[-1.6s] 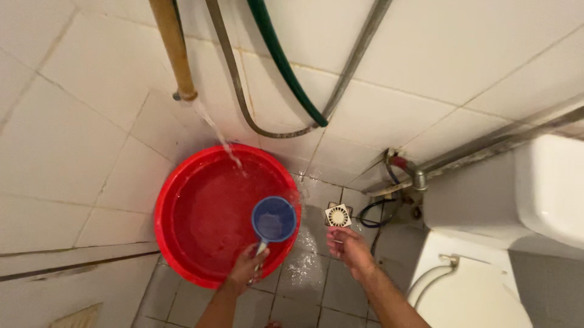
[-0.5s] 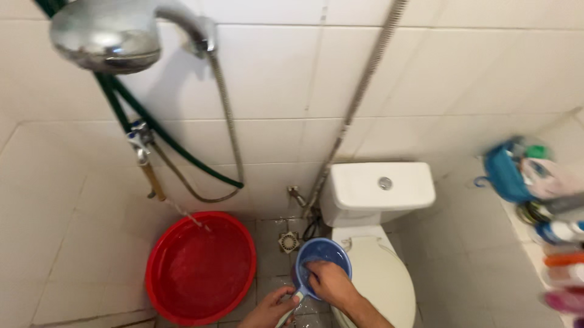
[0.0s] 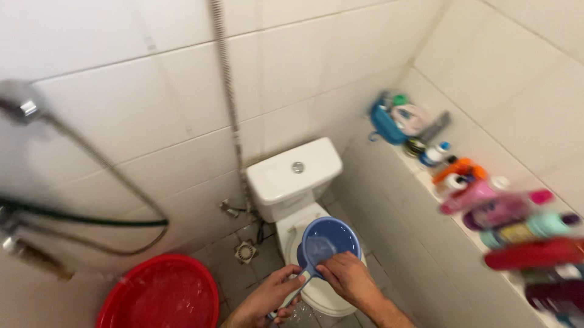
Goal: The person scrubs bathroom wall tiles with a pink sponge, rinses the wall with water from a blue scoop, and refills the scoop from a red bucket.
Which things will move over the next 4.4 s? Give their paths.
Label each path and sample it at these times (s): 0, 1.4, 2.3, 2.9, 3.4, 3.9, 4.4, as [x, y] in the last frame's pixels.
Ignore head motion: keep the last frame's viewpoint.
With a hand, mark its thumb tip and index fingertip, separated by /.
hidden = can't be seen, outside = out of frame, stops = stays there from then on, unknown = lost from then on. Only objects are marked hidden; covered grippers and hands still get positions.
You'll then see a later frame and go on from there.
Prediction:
blue plastic water scoop: [329, 246] outside outside hidden hidden hidden hidden
left hand: [304, 278]/[306, 278] outside outside unknown
right hand: [319, 270]/[323, 269] outside unknown

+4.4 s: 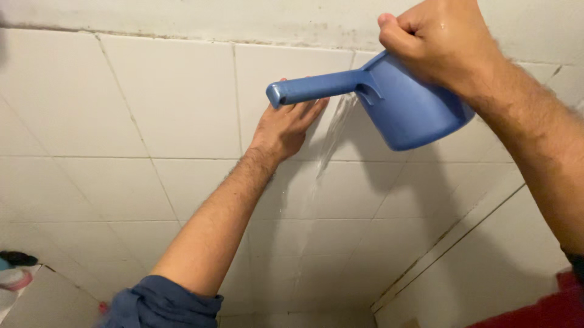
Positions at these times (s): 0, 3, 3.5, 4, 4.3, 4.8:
blue plastic water scoop: [413, 102] hidden hidden hidden [331, 163] [298, 226]
left hand: [293, 121]/[325, 95] [376, 126]/[402, 107] [315, 128]/[340, 106] [269, 151]/[289, 120] [258, 178]/[261, 156] [242, 229]/[258, 251]

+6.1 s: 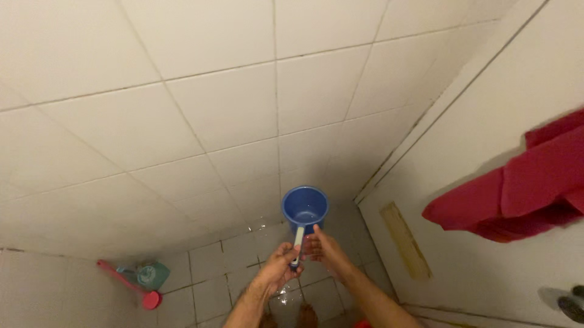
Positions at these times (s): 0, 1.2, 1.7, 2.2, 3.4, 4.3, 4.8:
blue plastic water scoop: [305, 210] outside outside outside outside outside [382, 321]
left hand: [297, 247]/[297, 247] outside outside outside outside outside [361, 316]/[360, 302]
right hand: [317, 228]/[307, 240] outside outside outside outside outside outside

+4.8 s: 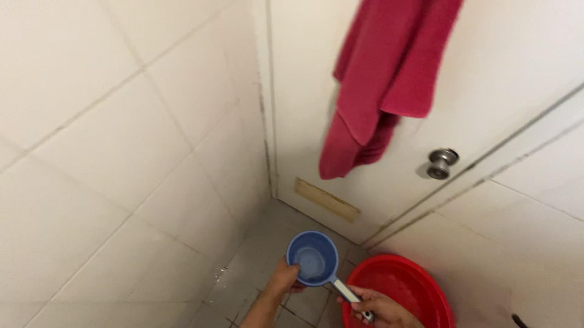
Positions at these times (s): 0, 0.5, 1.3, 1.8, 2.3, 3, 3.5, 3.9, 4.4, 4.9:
blue plastic water scoop: [312, 259] [271, 248] [205, 263] [140, 293] [65, 306] outside outside outside outside outside
left hand: [299, 266]/[295, 256] [260, 264]/[256, 245] [201, 273]/[193, 267] [145, 302]/[126, 296] [55, 315]/[65, 295] outside outside outside outside outside
right hand: [352, 305]/[339, 295] [320, 264]/[308, 255] [212, 271]/[209, 270] [168, 298]/[151, 291] [81, 313]/[69, 284] outside outside outside unknown

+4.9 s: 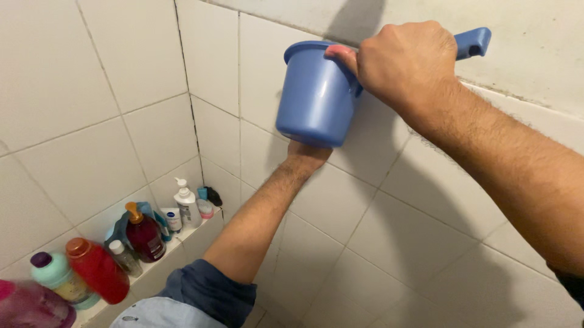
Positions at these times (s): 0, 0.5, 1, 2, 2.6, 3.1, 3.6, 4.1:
blue plastic water scoop: [319, 94] [303, 89] [306, 78] hidden [313, 96] [335, 103] [395, 120] [462, 140]
left hand: [334, 127]/[338, 103] [320, 121]/[324, 97] [314, 136]/[315, 130] [319, 132]/[318, 131] [317, 137]/[319, 128] [322, 149]/[328, 142] [355, 161]/[359, 150] [389, 178]/[393, 172]
right hand: [335, 62]/[389, 77] [318, 60]/[369, 82] [325, 46]/[374, 77] unknown

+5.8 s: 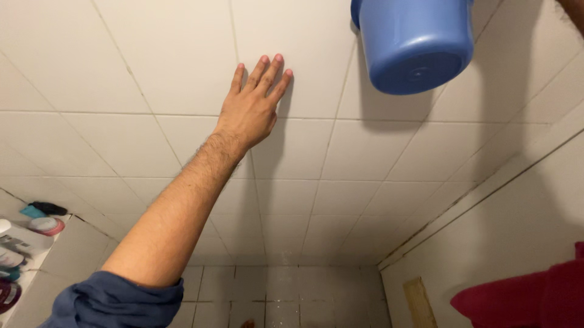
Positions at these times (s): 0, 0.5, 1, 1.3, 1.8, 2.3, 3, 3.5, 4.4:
blue plastic water scoop: hidden [397, 90] [332, 182] [312, 195] [285, 212] [269, 226] [296, 221] [331, 185] [251, 187]
left hand: [268, 108]/[288, 72] [265, 141]/[286, 110] [303, 210]/[303, 210] [300, 217]/[298, 221] [286, 222]/[264, 242] [268, 235]/[239, 240] [302, 250]/[295, 250] [316, 224]/[308, 222] [264, 224]/[259, 222]

